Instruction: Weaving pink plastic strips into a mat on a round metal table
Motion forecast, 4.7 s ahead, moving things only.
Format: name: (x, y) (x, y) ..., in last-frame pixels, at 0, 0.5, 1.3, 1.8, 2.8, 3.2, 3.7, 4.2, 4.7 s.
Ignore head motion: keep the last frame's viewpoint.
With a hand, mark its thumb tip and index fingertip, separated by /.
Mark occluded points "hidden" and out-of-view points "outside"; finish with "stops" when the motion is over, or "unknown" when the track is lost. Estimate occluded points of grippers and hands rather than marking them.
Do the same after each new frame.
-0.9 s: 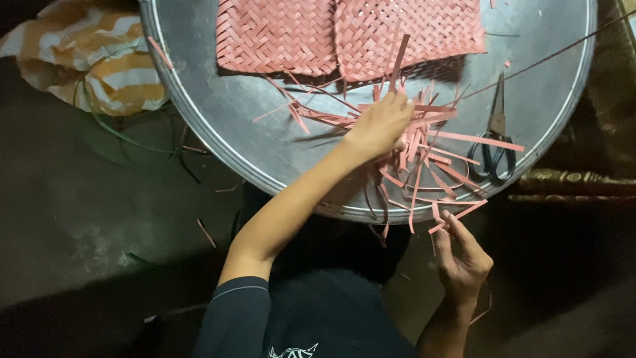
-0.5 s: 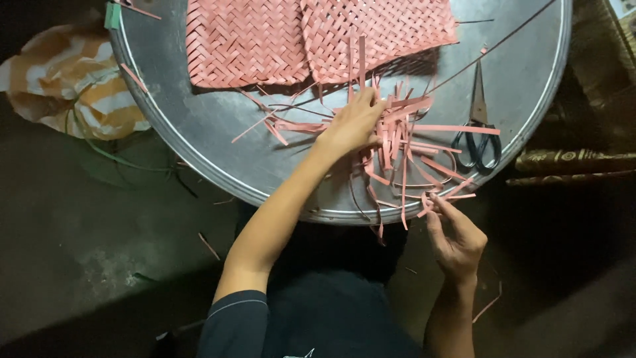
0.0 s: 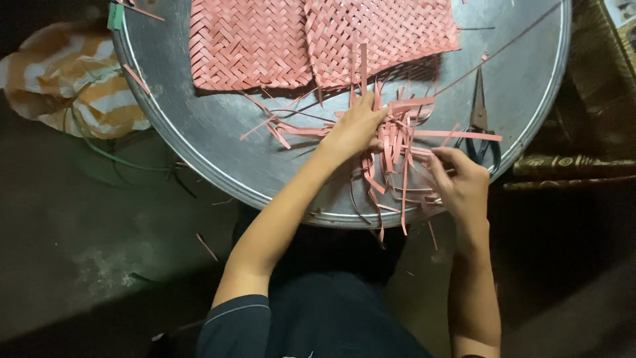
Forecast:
thin pink plastic strip: (437, 157) (421, 135) (435, 123) (446, 97) (450, 76) stops
left hand: (381, 148)/(385, 113) (382, 150)/(386, 112) (381, 150)/(384, 114) (379, 148)/(383, 115) (381, 147)/(384, 112) (376, 136)/(385, 106) (288, 168)/(289, 161) (285, 170)/(286, 168) (288, 169)/(289, 168)
right hand: (427, 156)/(430, 151) (419, 141)/(424, 136) (439, 130)/(437, 128) (441, 127)/(438, 126) (426, 144)/(429, 136) (449, 182)/(455, 170) (470, 222)/(470, 216) (452, 213)/(453, 205) (488, 145)/(484, 142)

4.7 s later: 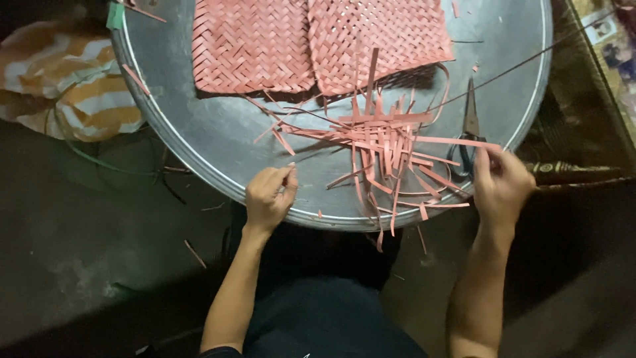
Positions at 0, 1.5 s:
left hand: (292, 171)/(294, 170) (208, 118)/(215, 123)
right hand: (484, 150)/(480, 147) (520, 222)/(525, 215)

